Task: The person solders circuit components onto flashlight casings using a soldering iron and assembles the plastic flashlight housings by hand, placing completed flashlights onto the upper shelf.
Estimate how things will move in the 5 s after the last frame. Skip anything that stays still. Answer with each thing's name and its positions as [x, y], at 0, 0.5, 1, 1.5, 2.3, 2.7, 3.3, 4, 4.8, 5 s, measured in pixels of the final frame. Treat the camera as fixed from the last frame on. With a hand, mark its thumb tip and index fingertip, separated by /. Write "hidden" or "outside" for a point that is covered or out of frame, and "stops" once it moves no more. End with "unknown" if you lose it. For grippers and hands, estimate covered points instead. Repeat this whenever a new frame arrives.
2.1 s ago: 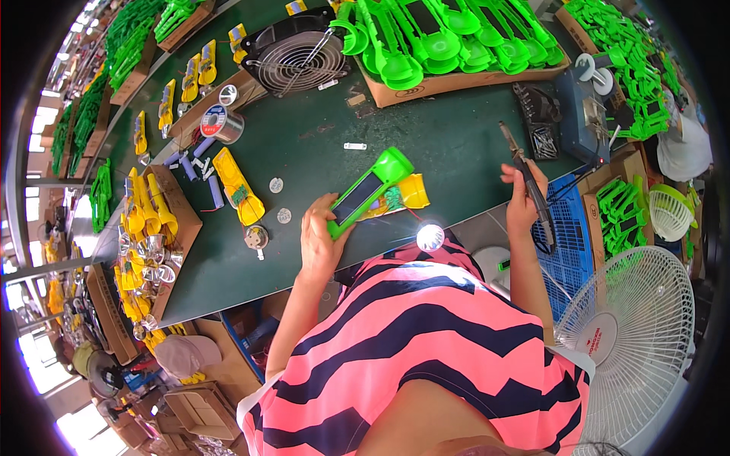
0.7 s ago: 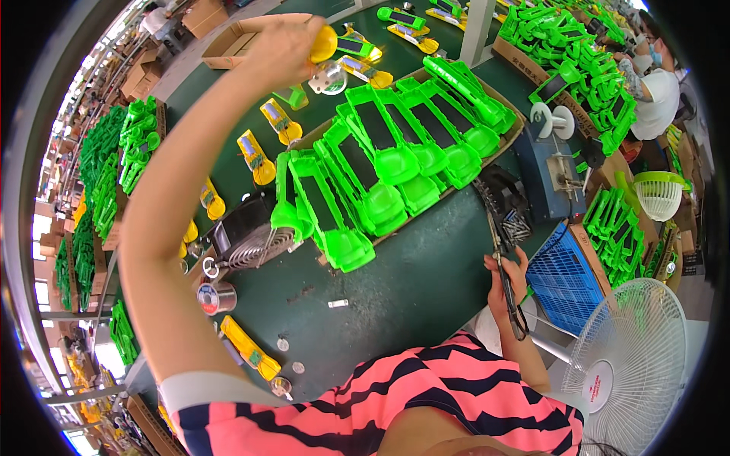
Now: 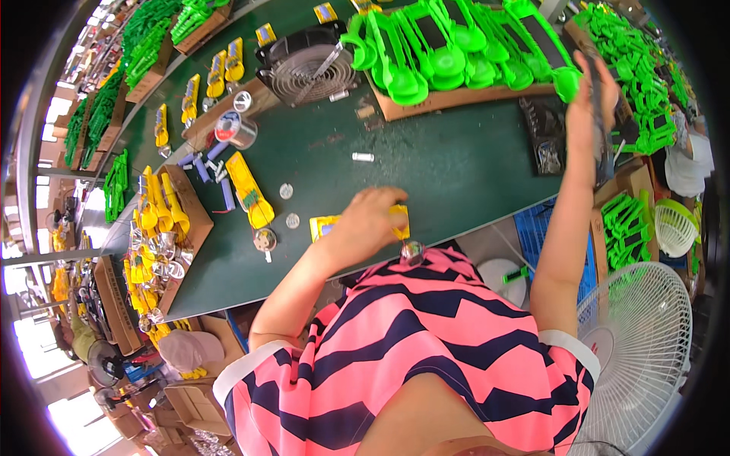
soldering iron: [597, 103] [467, 198] [464, 223] [450, 196] [475, 213] [468, 210] [464, 201] [471, 187] [467, 187] [474, 212]
green flashlight casing half: [543, 46] [417, 199] [410, 203] [412, 204] [412, 204] [411, 204] [405, 201] [382, 201] stops
left hand: [397, 241]/[405, 222] [389, 236]/[391, 231] [366, 201]/[370, 195] [369, 200]/[372, 199] [368, 199]/[371, 199] [366, 199]/[367, 200] [391, 229]/[398, 220] [384, 207]/[388, 204] stops
right hand: [579, 76]/[586, 61] [461, 196]/[461, 180] [450, 215]/[455, 201] [440, 196]/[439, 194] [459, 214]/[466, 197] [451, 231]/[463, 196] [449, 221]/[457, 189] [459, 194]/[458, 183] [450, 195]/[450, 185] [449, 216]/[451, 200]

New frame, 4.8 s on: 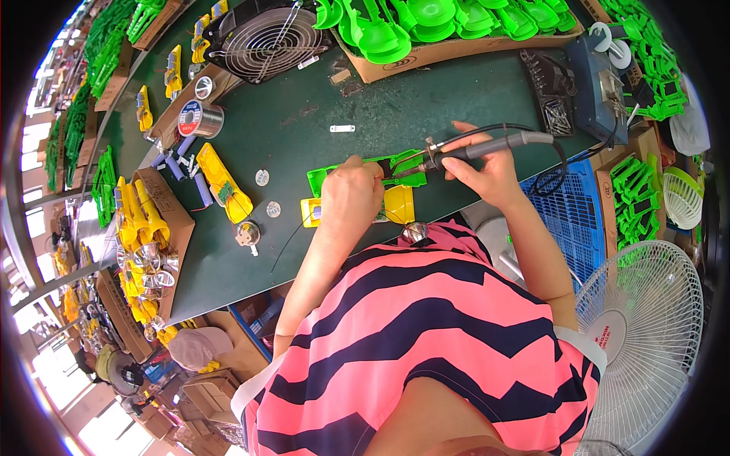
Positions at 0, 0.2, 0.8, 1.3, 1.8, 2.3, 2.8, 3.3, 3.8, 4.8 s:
soldering iron: [465, 153] [475, 183] [414, 187] [436, 172] [470, 208] [470, 206] [481, 207] [475, 218] [476, 209] [475, 204]
yellow flashlight casing with circuit: [359, 209] [359, 209] [368, 202] [367, 193] stops
green flashlight casing half: [368, 174] [368, 174] [369, 167] [365, 154] stops
left hand: [373, 180]/[379, 176] [374, 179]/[379, 175] [377, 199]/[371, 187] [379, 193]/[375, 190] [375, 198]/[372, 194] [374, 198]/[371, 197] [373, 194]/[369, 192] [320, 217]/[310, 226] [373, 212]/[380, 200] [372, 209]/[380, 201]
right hand: [446, 164]/[446, 151] [446, 189]/[448, 170] [405, 218]/[412, 168] [420, 203]/[428, 160] [453, 209]/[459, 194] [447, 209]/[454, 195] [465, 207]/[471, 190] [454, 217]/[460, 202] [459, 209]/[463, 197] [459, 204]/[464, 191]

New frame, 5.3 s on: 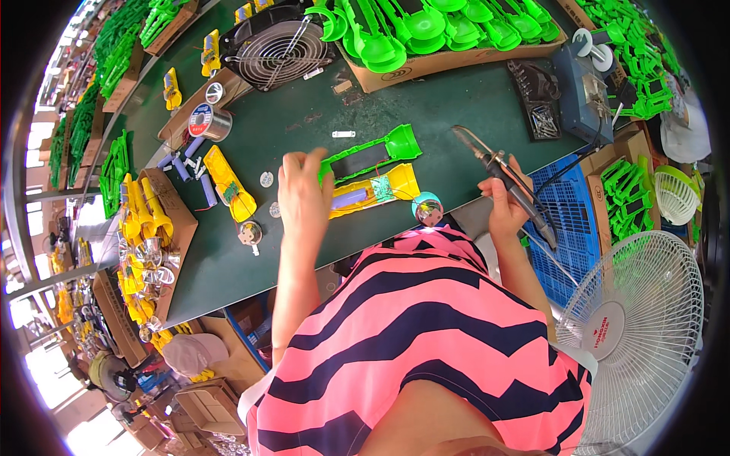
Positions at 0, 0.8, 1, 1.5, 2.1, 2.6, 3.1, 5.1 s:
soldering iron: [508, 182] [532, 154] [523, 169] [523, 166] [535, 67] [588, 40] [449, 165] [455, 187]
yellow flashlight casing with circuit: [367, 193] [351, 51] outside outside outside hidden hidden hidden
green flashlight casing half: [367, 157] [323, 28] outside outside outside hidden hidden hidden
yellow flashlight casing with circuit: hidden outside outside outside [333, 79] [352, 207] [346, 218] [346, 218]
green flashlight casing half: hidden outside outside outside outside [531, 3] [400, 178] [389, 188]
left hand: [331, 178]/[330, 158] [301, 90]/[257, 63] outside outside [340, 77]/[350, 39] [372, 213]/[369, 195] [350, 191]/[353, 186] [340, 190]/[341, 192]
right hand: [495, 180]/[501, 168] [521, 145]/[526, 134] [513, 156]/[516, 146] [512, 158]/[518, 153] [511, 48]/[526, 31] [562, 18]/[555, 5] [441, 169]/[439, 149] [437, 206]/[444, 171]

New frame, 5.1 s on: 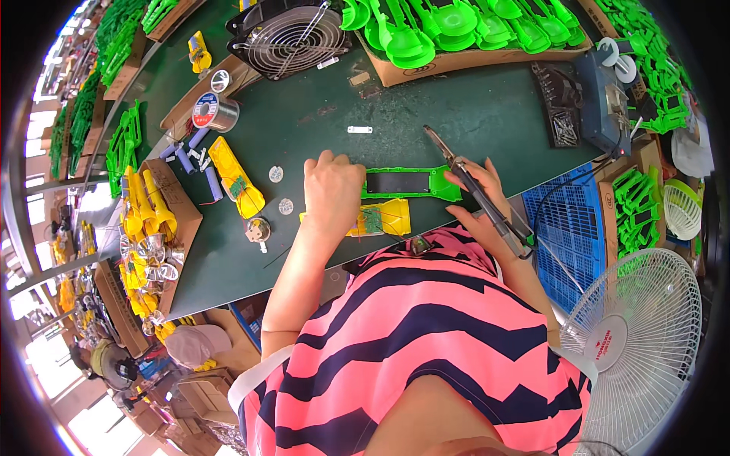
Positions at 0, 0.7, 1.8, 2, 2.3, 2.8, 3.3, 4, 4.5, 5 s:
soldering iron: [473, 188] [473, 182] [451, 166] [462, 168] [477, 190] [471, 184] [451, 174] [468, 164] [479, 175] [417, 201]
green flashlight casing half: [405, 184] [403, 180] [403, 180] [403, 180] [403, 180] [407, 180] [388, 177] [374, 181] stops
left hand: [353, 183]/[354, 186] [361, 188]/[362, 181] [357, 181]/[356, 181] [357, 181]/[356, 181] [355, 183]/[356, 181] [362, 185]/[364, 183] [395, 200]/[395, 196] [382, 183]/[385, 182] stops
right hand: [453, 206]/[464, 171] [453, 201]/[461, 169] [430, 172]/[430, 165] [447, 172]/[446, 163] [462, 198]/[470, 178] [450, 200]/[460, 166] [438, 195]/[443, 158] [453, 171]/[453, 161] [458, 180]/[460, 168] [407, 236]/[412, 185]

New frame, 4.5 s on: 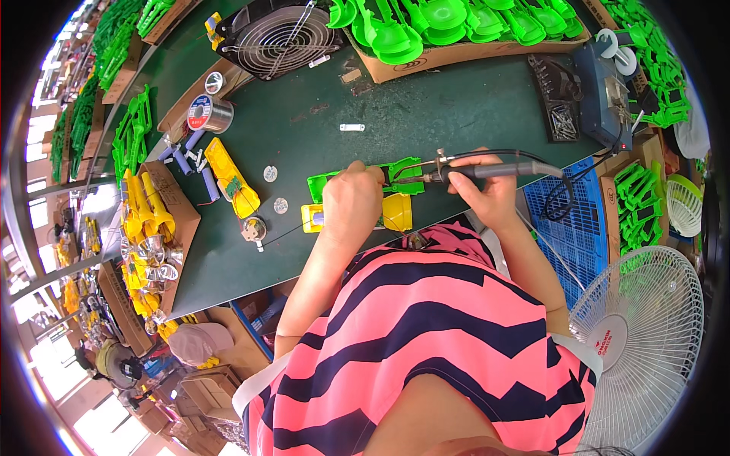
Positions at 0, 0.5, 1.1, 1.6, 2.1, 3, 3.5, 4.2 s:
soldering iron: [473, 172] [410, 200] [419, 189] [467, 204] [473, 208] [486, 203] [484, 218] [481, 212]
yellow flashlight casing with circuit: [357, 214] [357, 214] [367, 207] [375, 200] stops
green flashlight casing half: [367, 181] [367, 181] [368, 172] [371, 154] stops
left hand: [377, 183]/[378, 182] [375, 186]/[376, 184] [352, 205]/[355, 190] [385, 201]/[382, 198] [378, 196]/[373, 195] [376, 194]/[373, 188] [325, 214]/[316, 221] [377, 218]/[386, 198]
right hand: [452, 178]/[453, 166] [402, 236]/[405, 183] [409, 222]/[411, 169] [440, 208]/[450, 179] [456, 209]/[465, 193] [473, 205]/[479, 191] [464, 212]/[470, 198] [463, 210]/[468, 199]

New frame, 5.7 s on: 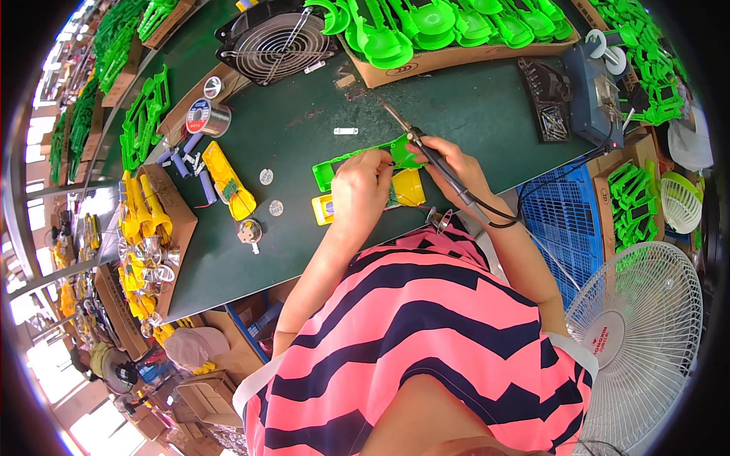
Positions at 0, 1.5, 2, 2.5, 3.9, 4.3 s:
soldering iron: [436, 162] [474, 170] [458, 202] [427, 195] [432, 190] [434, 186]
green flashlight casing half: [370, 163] [377, 176] [377, 176] [377, 176] [374, 171] [373, 170]
left hand: [387, 170]/[385, 161] [382, 185]/[384, 181] [382, 183]/[384, 179] [382, 182]/[381, 177] [389, 211]/[380, 179] [337, 234]/[338, 158]
right hand: [428, 167]/[429, 141] [452, 176]/[452, 166] [439, 210]/[449, 180] [412, 233]/[423, 178] [416, 228]/[427, 172] [417, 224]/[427, 168]

